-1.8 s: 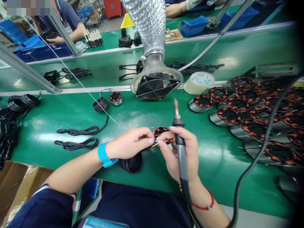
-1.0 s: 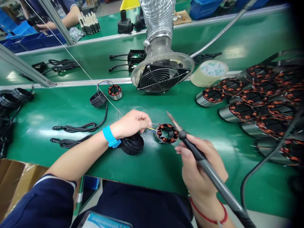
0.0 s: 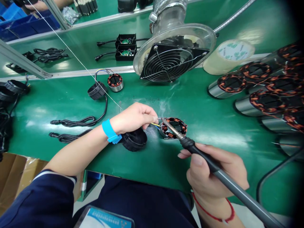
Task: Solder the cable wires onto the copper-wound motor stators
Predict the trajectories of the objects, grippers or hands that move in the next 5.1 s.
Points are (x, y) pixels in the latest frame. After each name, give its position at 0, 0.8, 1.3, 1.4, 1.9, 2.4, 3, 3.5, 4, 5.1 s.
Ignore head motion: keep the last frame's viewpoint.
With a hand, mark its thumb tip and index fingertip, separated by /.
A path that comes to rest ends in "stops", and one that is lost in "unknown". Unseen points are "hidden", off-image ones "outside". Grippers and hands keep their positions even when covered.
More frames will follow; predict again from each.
soldering iron: (216, 171) (208, 148) (186, 137) (186, 134) (183, 133) (189, 132) (192, 136) (216, 179) (212, 178) (211, 178)
copper-wound motor stator: (174, 129) (174, 129) (167, 128) (168, 127) (167, 129) (169, 129) (169, 127) (173, 128) stops
solder wire: (80, 62) (79, 61) (72, 57) (72, 58) (70, 58) (75, 54) (82, 56) (87, 62) (89, 64) (88, 65)
left hand: (156, 120)/(156, 124) (157, 119)/(156, 123) (157, 120)/(156, 124) (157, 119)/(156, 123) (151, 115)/(150, 116) (158, 122)/(158, 127) (153, 121)/(153, 126) (154, 122)/(154, 127) stops
right hand: (189, 152)/(194, 146) (181, 128)/(182, 111) (168, 126)/(173, 110) (166, 126)/(174, 109) (163, 125)/(171, 107) (165, 124)/(178, 107) (172, 124)/(179, 106) (187, 158)/(194, 153) (183, 158)/(191, 152) (184, 158)/(190, 151)

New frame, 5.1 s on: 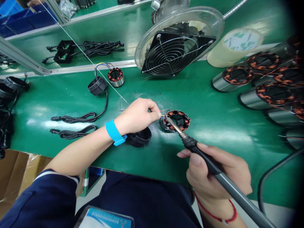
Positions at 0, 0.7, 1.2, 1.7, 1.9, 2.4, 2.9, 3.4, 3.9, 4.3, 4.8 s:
soldering iron: (216, 171) (219, 150) (223, 174) (221, 172) (219, 171) (220, 171) (225, 172) (226, 146) (196, 133) (194, 132) (190, 132)
solder wire: (87, 57) (85, 56) (81, 62) (87, 60) (86, 66) (89, 65) (87, 66) (85, 62) (84, 62) (81, 61) (71, 54)
right hand: (188, 151)/(194, 144) (188, 134)/(201, 116) (191, 152)/(205, 140) (188, 151)/(198, 141) (188, 150)/(197, 141) (189, 150)/(201, 139) (195, 153)/(203, 140) (188, 121)/(194, 103) (173, 125)/(187, 108) (172, 124)/(187, 106) (167, 123)/(181, 104)

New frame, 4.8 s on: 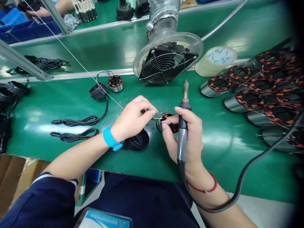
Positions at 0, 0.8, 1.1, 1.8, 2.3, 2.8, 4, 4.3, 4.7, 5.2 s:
soldering iron: (183, 132) (186, 132) (190, 133) (189, 136) (212, 147) (220, 176) (218, 176) (217, 177) (219, 175) (218, 148)
black motor cap with cable: (137, 140) (136, 141) (138, 143) stops
solder wire: (80, 64) (67, 46) (82, 47) (90, 52) (92, 60) (100, 67) (100, 69) (101, 69) (101, 70) (97, 66)
left hand: (155, 112)/(158, 118) (144, 108)/(146, 110) (158, 120)/(158, 124) (156, 122)/(154, 128) (154, 123)/(158, 128) (155, 122)/(156, 129) (155, 121)/(157, 128) stops
right hand: (163, 125)/(174, 107) (165, 127)/(180, 108) (166, 127)/(186, 107) (165, 130)/(175, 109) (188, 133)/(198, 116) (194, 157)/(197, 152) (192, 158)/(195, 151) (190, 158)/(194, 152) (194, 158)/(198, 146) (185, 129)/(188, 113)

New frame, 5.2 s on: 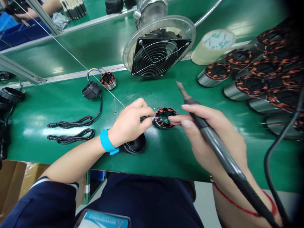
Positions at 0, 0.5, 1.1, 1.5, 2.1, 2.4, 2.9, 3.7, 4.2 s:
soldering iron: (214, 141) (184, 126) (184, 121) (179, 120) (185, 122) (185, 121) (187, 122) (176, 123) (192, 129)
copper-wound motor stator: (165, 118) (164, 118) (163, 118) (163, 124) (167, 124) (167, 124) (167, 125) (165, 124) (109, 96)
black motor cap with cable: (134, 143) (134, 144) (131, 142) (130, 133) (134, 133) (132, 131) (133, 130) (130, 142) (99, 108)
solder wire: (82, 64) (81, 66) (54, 65) (66, 56) (54, 43) (46, 37) (42, 38) (45, 43) (33, 71)
left hand: (149, 117)/(153, 122) (149, 117)/(153, 123) (146, 119)/(144, 119) (155, 114)/(151, 117) (163, 116)/(156, 118) (158, 115)/(149, 117) (154, 120)/(144, 120) (153, 120)/(151, 128) (108, 90)/(104, 81)
right hand: (179, 123)/(180, 106) (163, 124)/(171, 106) (167, 118)/(168, 100) (164, 116)/(164, 102) (172, 116)/(171, 102) (174, 116)/(171, 102) (175, 116)/(172, 102) (164, 120)/(163, 106) (173, 116)/(174, 102)

